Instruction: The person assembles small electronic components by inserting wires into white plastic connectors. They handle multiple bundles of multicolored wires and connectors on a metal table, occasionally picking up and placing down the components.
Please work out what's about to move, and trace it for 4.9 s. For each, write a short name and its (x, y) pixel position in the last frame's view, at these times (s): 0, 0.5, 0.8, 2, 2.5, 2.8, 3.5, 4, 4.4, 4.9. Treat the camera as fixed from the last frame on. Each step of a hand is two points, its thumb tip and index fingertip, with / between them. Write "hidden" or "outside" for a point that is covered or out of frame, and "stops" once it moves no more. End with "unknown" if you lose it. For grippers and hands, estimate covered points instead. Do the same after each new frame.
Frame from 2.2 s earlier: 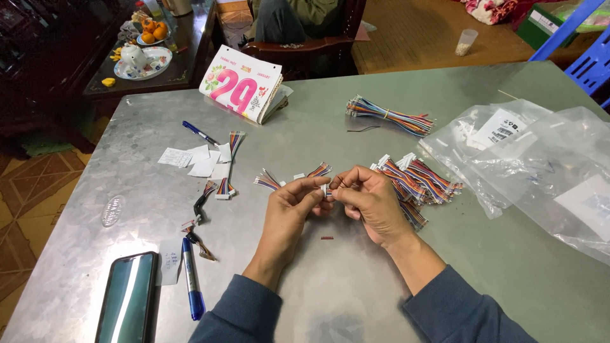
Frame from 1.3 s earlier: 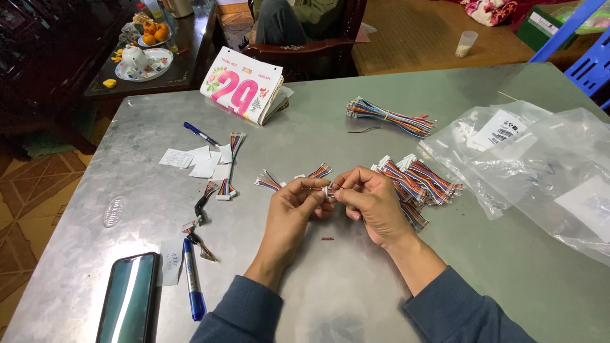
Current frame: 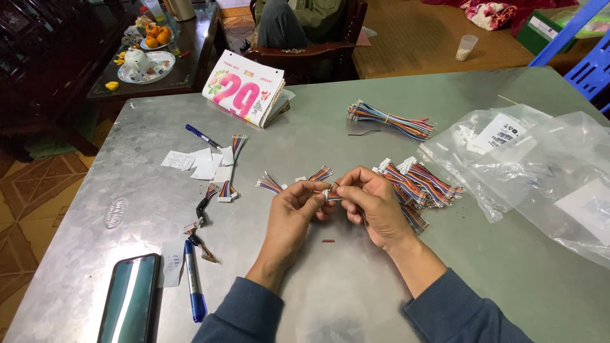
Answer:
multicolored wire bundle: hidden hidden hidden (326, 197) (323, 209) (341, 176) (333, 179) (352, 180) stops
multicolored wire bundle: (320, 174) (320, 174) (320, 174) (320, 174) (317, 189) (320, 192) (327, 193) (332, 195) stops
left hand: (323, 197)/(329, 185) (324, 197)/(329, 186) (324, 196)/(330, 185) (314, 201)/(312, 186) (298, 192)/(299, 195) (302, 200)/(302, 200) (321, 194)/(324, 198) (321, 209)/(322, 196) (332, 214)/(330, 206) (323, 190)/(326, 182)
right hand: (335, 190)/(341, 187) (336, 200)/(341, 198) (335, 200)/(341, 198) (332, 204)/(331, 197) (337, 212)/(342, 211) (352, 191)/(348, 180) (332, 189)/(334, 187) (348, 174)/(350, 176) (343, 184)/(345, 185) (340, 187)/(342, 183)

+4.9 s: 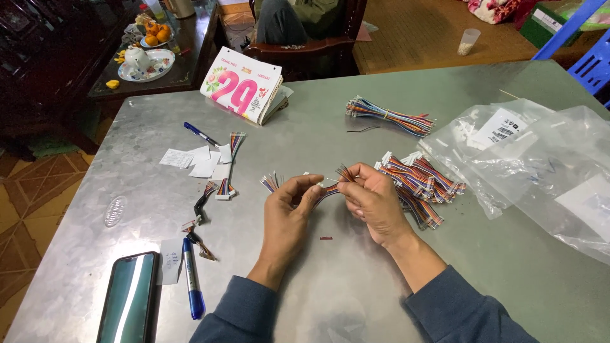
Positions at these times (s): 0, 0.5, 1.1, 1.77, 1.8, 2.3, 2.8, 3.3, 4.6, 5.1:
multicolored wire bundle: (346, 177) (349, 175) (337, 185) (335, 189) (335, 189) (334, 191) (334, 187) (342, 183) stops
small white plastic connector: hidden (290, 188) (319, 186) (319, 189) (319, 189) (321, 191) stops
left hand: (319, 187)/(322, 180) (340, 226)/(345, 220) (317, 188)/(322, 175) (317, 189)/(322, 180) (316, 189)/(321, 181) (317, 190)/(323, 177) (323, 187)/(325, 183) (324, 193)/(330, 181) stops
right hand: (337, 184)/(339, 180) (337, 182)/(341, 180) (328, 193)/(333, 190) (327, 197)/(333, 196) (328, 197)/(333, 196) (322, 201)/(327, 195) (325, 193)/(328, 192) (332, 194)/(335, 188) (328, 197)/(332, 192) (330, 195)/(337, 190)

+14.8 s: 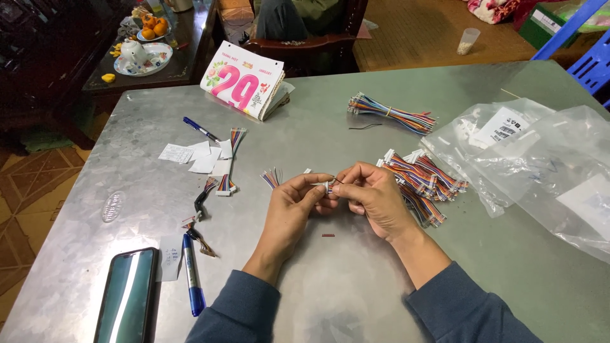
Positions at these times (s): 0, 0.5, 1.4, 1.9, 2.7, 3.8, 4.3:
multicolored wire bundle: (336, 187) (336, 188) (335, 189) (352, 182) hidden hidden hidden
small white plastic connector: (327, 188) (327, 188) (327, 188) (337, 177) hidden hidden hidden
multicolored wire bundle: hidden hidden hidden (322, 194) (318, 197) (335, 169) (356, 171)
small white plastic connector: (307, 171) (307, 171) (307, 171) (307, 171) (307, 171) hidden (322, 187)
left hand: (323, 188)/(330, 178) (324, 190)/(332, 179) (322, 188)/(331, 177) (301, 173)/(306, 163) (290, 187)/(299, 164) (324, 189)/(332, 192) (312, 189)/(317, 178)
right hand: (333, 191)/(342, 188) (334, 187)/(341, 186) (333, 190)/(341, 189) (344, 184)/(347, 180) (330, 193)/(323, 195) (329, 179)/(334, 179) (347, 163)/(350, 162)

